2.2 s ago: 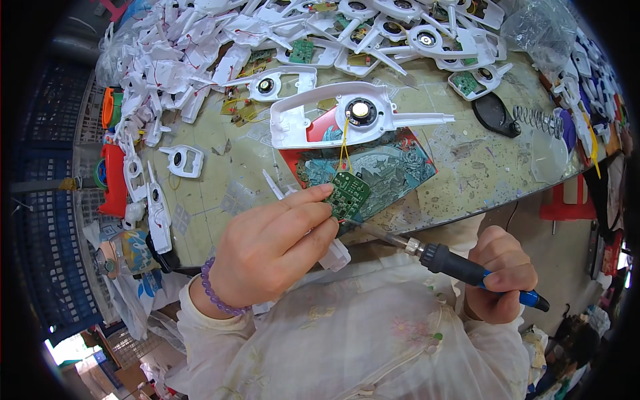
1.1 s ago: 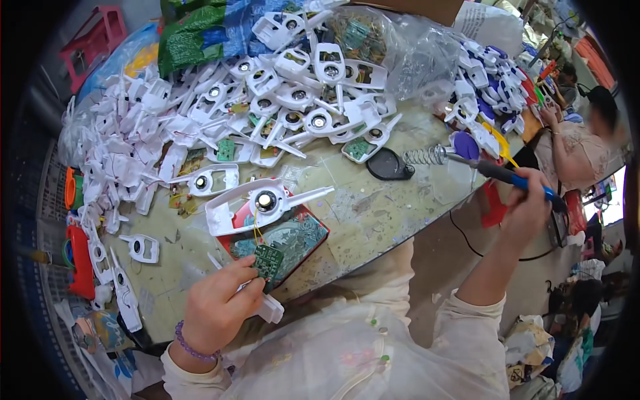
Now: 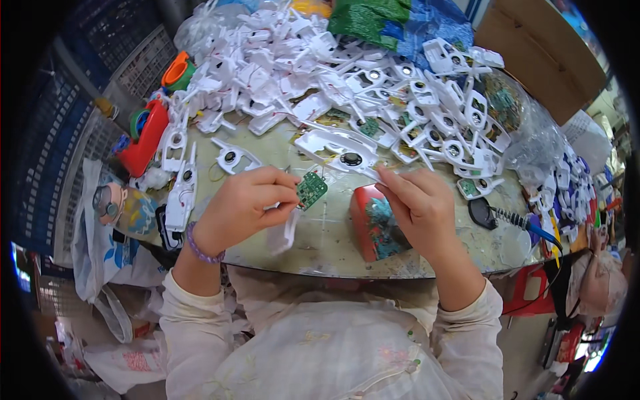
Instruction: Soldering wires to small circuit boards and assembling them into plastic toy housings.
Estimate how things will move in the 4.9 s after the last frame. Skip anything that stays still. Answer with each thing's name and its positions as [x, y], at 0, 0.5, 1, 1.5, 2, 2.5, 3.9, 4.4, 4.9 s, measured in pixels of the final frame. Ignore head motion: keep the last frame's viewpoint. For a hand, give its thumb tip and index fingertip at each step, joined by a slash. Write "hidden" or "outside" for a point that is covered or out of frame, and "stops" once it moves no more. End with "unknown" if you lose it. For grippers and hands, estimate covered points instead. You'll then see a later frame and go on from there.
white front housing with speaker: [342, 153] [331, 190] [292, 221] [306, 232] [292, 218] [282, 213] [190, 298] hidden hidden
small green circuit board: [310, 189] [299, 212] [290, 215] [283, 219] hidden hidden hidden hidden hidden
white back housing with wires: [283, 230] [281, 232] [269, 222] [275, 236] [291, 225] [287, 221] [197, 305] hidden hidden
left hand: [290, 208]/[293, 202] [281, 227]/[282, 220] [263, 230]/[263, 222] [269, 224]/[271, 214] [280, 220]/[279, 207] [277, 204]/[281, 195] [187, 320]/[200, 294] [224, 303]/[216, 309] [222, 306]/[216, 319]
right hand: [387, 193]/[382, 171] [343, 192]/[345, 181] [290, 173]/[298, 164] [304, 187]/[311, 176] [297, 163]/[301, 157] [292, 160]/[298, 152] [442, 283]/[453, 263] [411, 295]/[415, 283] [396, 295]/[398, 283]

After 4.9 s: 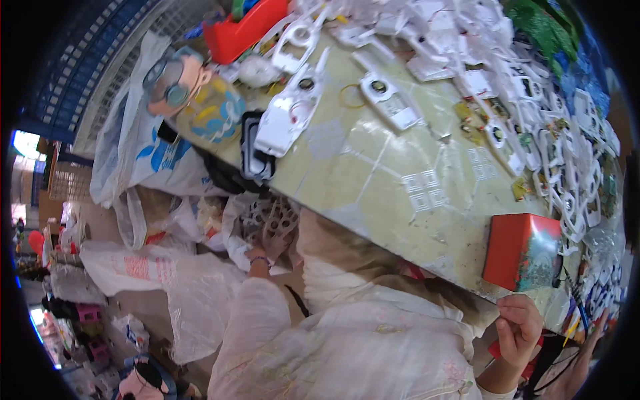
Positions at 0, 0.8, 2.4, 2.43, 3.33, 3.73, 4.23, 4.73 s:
white back housing with wires: hidden hidden [443, 202] [441, 210] [442, 204] [442, 204] [442, 204] [428, 227]
white front housing with speaker: hidden hidden [583, 144] [587, 145] [562, 247] [550, 248] [557, 242] [557, 242]
small green circuit board: hidden hidden hidden hidden [516, 265] [515, 262] [533, 271] [526, 272]
left hand: [257, 236]/[243, 247] [453, 85]/[454, 85] [434, 169]/[432, 174] [435, 180]/[432, 184] [513, 256]/[516, 244] [508, 258]/[511, 238] [501, 263]/[508, 238] [460, 204]/[461, 188]
right hand: [496, 323]/[505, 313] [481, 336]/[493, 333] [577, 144]/[584, 141] [584, 143]/[589, 140] [584, 260]/[582, 234] [557, 265]/[567, 257] [525, 286]/[539, 276] [530, 275]/[538, 266]

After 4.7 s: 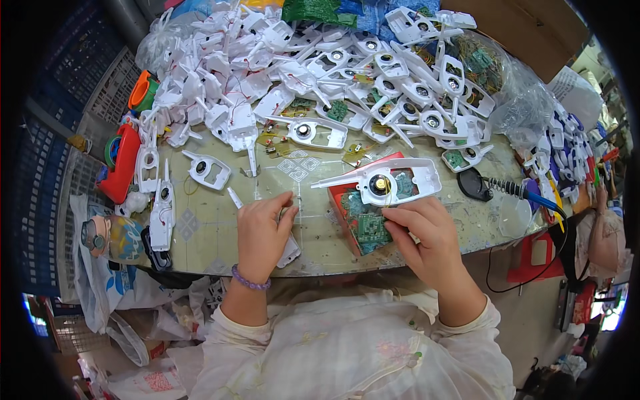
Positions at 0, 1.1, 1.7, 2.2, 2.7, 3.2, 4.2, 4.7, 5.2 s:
blue and black soldering iron: [526, 194] [526, 194] [526, 194] [526, 194] [526, 196] [563, 221] [442, 294] stops
white back housing with wires: [280, 243] [342, 274] [329, 255] [339, 271] [342, 272] [343, 272] stops
small green circuit board: [372, 229] [387, 222] [381, 222] [380, 222] stops
left hand: [291, 211]/[288, 198] [340, 266]/[345, 258] [350, 252]/[356, 239] [356, 245]/[364, 236] [356, 250]/[363, 241] stops
right hand: [392, 225]/[390, 213] [361, 268]/[367, 256] [381, 242]/[401, 206] [386, 249]/[405, 204] [547, 206]/[553, 207] [588, 225]/[580, 222] [478, 338]/[466, 312] stops

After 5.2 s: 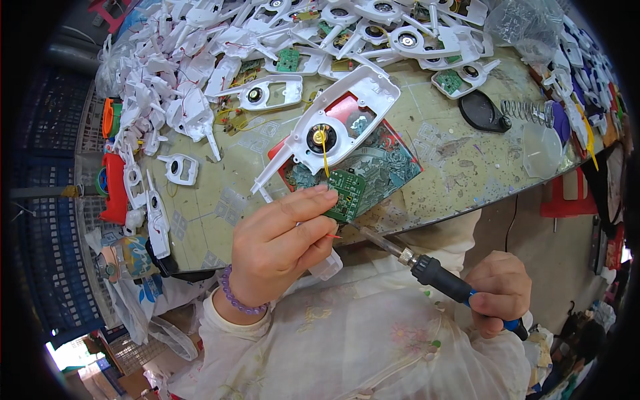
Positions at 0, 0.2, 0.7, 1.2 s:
blue and black soldering iron: [440, 278] [440, 278] [461, 270] [447, 148]
right hand: [483, 339]/[471, 302] [481, 339]/[471, 303] [501, 332]/[492, 292] [382, 233]/[395, 211]

